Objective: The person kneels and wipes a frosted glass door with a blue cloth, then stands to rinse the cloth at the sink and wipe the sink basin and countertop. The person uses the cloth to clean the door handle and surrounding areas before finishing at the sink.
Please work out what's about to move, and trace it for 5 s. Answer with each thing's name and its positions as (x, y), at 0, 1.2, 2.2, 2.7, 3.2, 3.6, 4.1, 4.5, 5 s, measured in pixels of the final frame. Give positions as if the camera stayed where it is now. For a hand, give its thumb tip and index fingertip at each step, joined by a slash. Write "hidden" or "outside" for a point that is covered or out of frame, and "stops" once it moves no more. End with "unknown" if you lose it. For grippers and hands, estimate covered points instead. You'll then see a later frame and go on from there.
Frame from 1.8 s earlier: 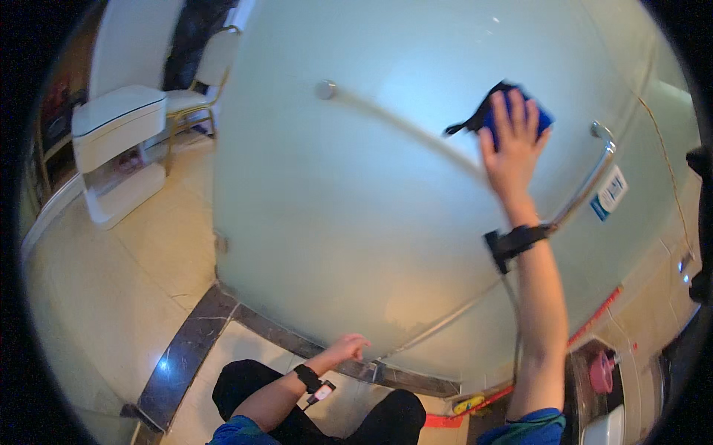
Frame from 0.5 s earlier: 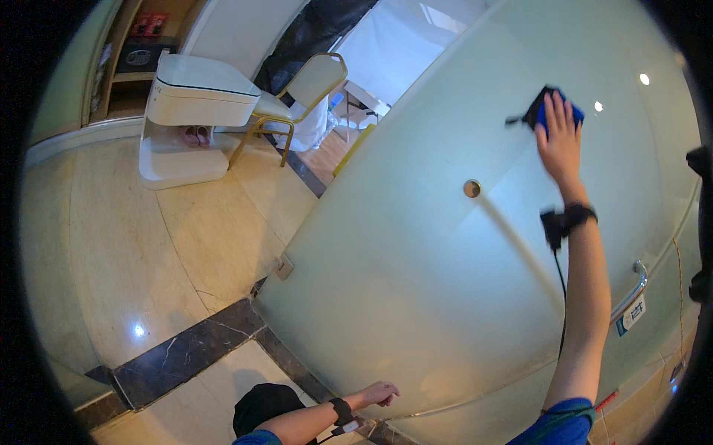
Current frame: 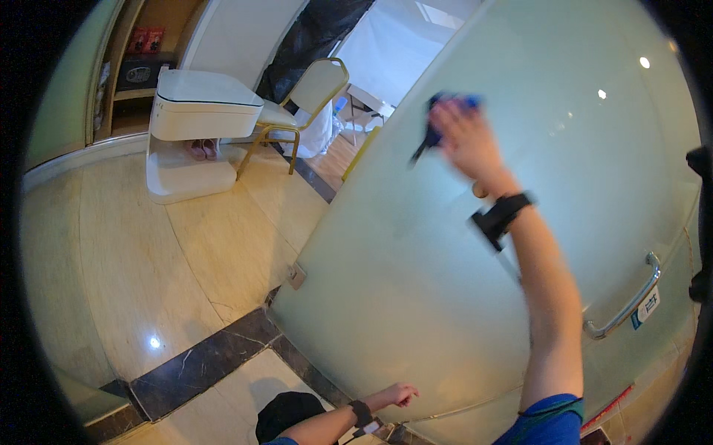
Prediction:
blue and black cleaning cloth: (451, 116) (404, 161) (513, 163) (449, 250) (355, 214) (555, 343) (463, 251) (538, 325) (600, 291)
left hand: (417, 389)/(418, 397) (411, 420)/(409, 426) (427, 414)/(424, 419) (424, 416)/(419, 421) (434, 422)/(430, 421) (412, 438)/(403, 439) (417, 444)/(408, 444) outside outside
right hand: (449, 145)/(439, 119) (399, 192)/(387, 163) (489, 185)/(495, 151) (426, 268)/(437, 235) (341, 238)/(344, 208) (530, 339)/(559, 328) (438, 273)/(452, 242) (522, 329)/(538, 311) (579, 287)/(606, 290)

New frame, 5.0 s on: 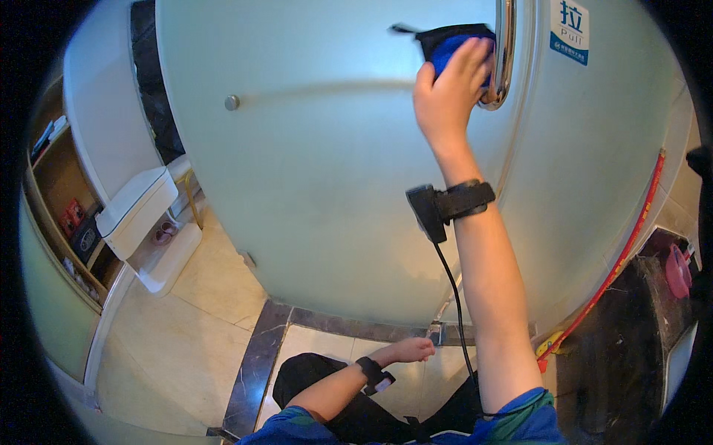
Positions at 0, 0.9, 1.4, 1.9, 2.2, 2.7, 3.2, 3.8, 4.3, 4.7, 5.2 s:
blue and black cleaning cloth: (458, 52) (271, 146) (229, 184) (243, 244) (211, 104) (276, 191) (356, 275) (392, 281) (428, 247) (462, 194) (426, 309)
left hand: (434, 350)/(431, 356) (463, 342)/(458, 344) (437, 350)/(439, 346) (428, 342)/(426, 340) (426, 337)/(427, 334) (432, 348)/(433, 344) (428, 366)/(428, 361) (434, 380)/(433, 375) (441, 387)/(437, 383) (453, 392)/(447, 387) (404, 385)/(406, 380)
right hand: (421, 72)/(466, 44) (274, 172)/(258, 149) (238, 204)/(222, 193) (247, 264)/(235, 248) (220, 136)/(208, 121) (292, 218)/(272, 203) (359, 293)/(340, 282) (390, 295)/(371, 277) (431, 274)/(415, 254) (453, 231)/(442, 208) (433, 320)/(416, 308)

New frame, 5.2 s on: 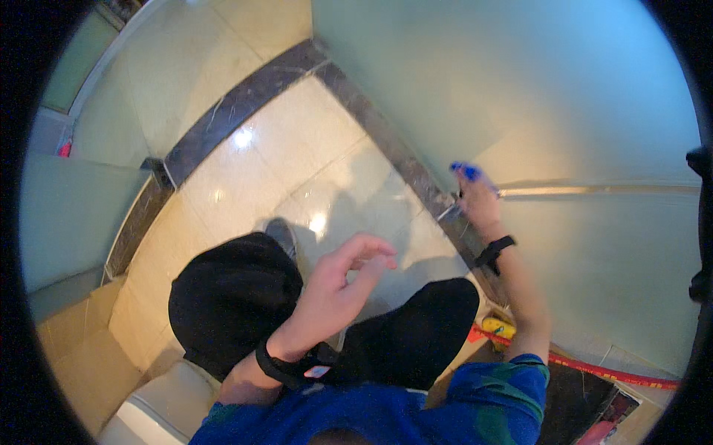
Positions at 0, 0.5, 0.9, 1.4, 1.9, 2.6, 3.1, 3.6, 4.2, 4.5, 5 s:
blue and black cleaning cloth: (470, 177) (471, 155) (468, 139) (437, 162) (551, 44) (425, 152) (415, 69) outside (427, 19) outside outside
left hand: (384, 258)/(391, 251) (356, 261)/(367, 261) (348, 286)/(360, 285) (352, 293)/(362, 291) (382, 241)/(394, 241) (288, 144)/(295, 148) (299, 149)/(306, 149) (304, 157)/(308, 157) (297, 149)/(302, 149) (297, 149)/(302, 149) (305, 147)/(309, 147)
right hand: (464, 196)/(462, 166) (460, 183)/(462, 152) (456, 164)/(465, 134) (429, 184)/(429, 158) (528, 61)/(520, 23) (427, 164)/(417, 148) (424, 96)/(410, 75) outside (445, 57)/(415, 32) (390, 24)/(367, 8) (387, 4)/outside

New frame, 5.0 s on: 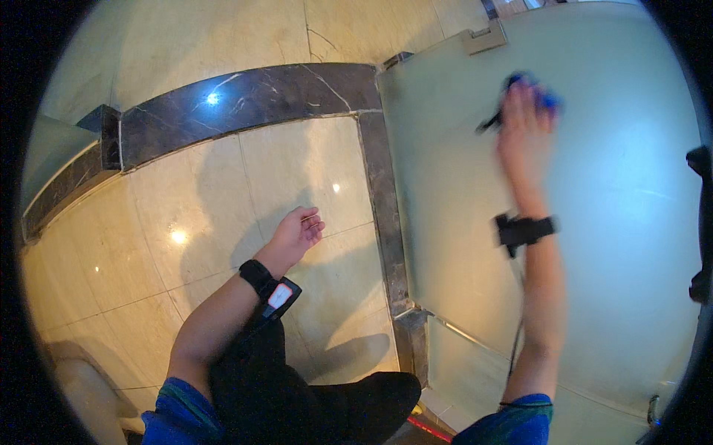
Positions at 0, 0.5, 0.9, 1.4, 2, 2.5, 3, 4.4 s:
blue and black cleaning cloth: (529, 98) (419, 124) (450, 97) (425, 79) (408, 179) (450, 45) (467, 344) hidden
left hand: (309, 209)/(314, 213) (294, 193)/(300, 196) (296, 185)/(301, 188) (279, 180)/(286, 181) (261, 191)/(268, 194) (290, 192)/(296, 196) (274, 196)/(273, 201) unknown
right hand: (507, 133)/(508, 100) (418, 142)/(412, 123) (446, 126)/(437, 99) (416, 108)/(414, 87) (404, 199)/(400, 180) (441, 78)/(437, 54) (456, 359)/(456, 340) unknown

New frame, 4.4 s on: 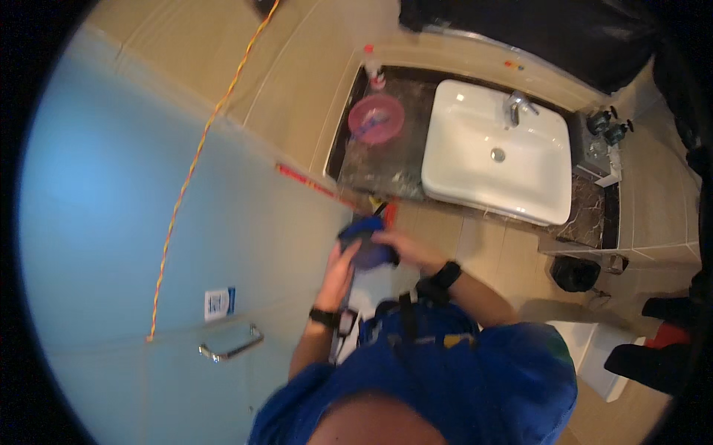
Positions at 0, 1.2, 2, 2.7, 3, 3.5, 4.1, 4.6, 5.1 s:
blue and black cleaning cloth: (368, 241) (520, 182) (512, 148) (500, 152) (485, 157) (497, 164) (506, 155) (487, 159) (496, 159)
left hand: (353, 247)/(357, 238) (515, 172)/(516, 166) (504, 147)/(505, 135) (496, 144)/(499, 146) (486, 147)/(482, 155) (496, 145)/(495, 150) (487, 148)/(490, 151) (480, 141)/(489, 148) (493, 148)/(500, 159)
right hand: (373, 237)/(366, 236) (536, 180)/(528, 178) (531, 152)/(523, 156) (496, 147)/(498, 153) (493, 143)/(491, 151) (498, 147)/(495, 155) (513, 147)/(503, 144) (499, 149)/(491, 153) (504, 150)/(501, 158)

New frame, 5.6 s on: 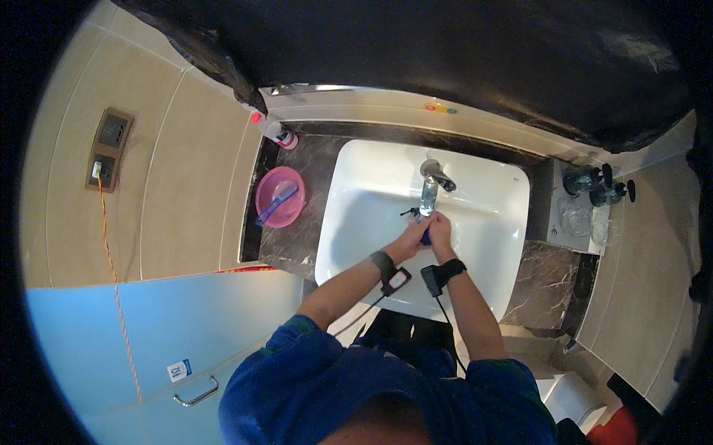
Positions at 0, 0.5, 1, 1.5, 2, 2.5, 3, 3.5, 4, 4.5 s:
blue and black cleaning cloth: (424, 230) (425, 222) (388, 224) (434, 226) (423, 231) (426, 241) (422, 234) (423, 230) (423, 223) (427, 231)
left hand: (430, 213)/(435, 220) (430, 213)/(431, 222) (399, 218)/(402, 221) (428, 206)/(442, 212) (404, 223)/(410, 226) (423, 222)/(424, 232) (417, 214)/(420, 225) (421, 208)/(423, 219) (434, 219)/(434, 221) (435, 229)/(438, 225)
right hand: (431, 212)/(425, 213) (442, 220)/(437, 216) (409, 201)/(403, 209) (449, 241)/(444, 220) (436, 224)/(425, 224) (432, 215)/(431, 218) (422, 216)/(423, 222) (434, 221)/(427, 222) (467, 229)/(461, 212) (476, 223)/(462, 192)

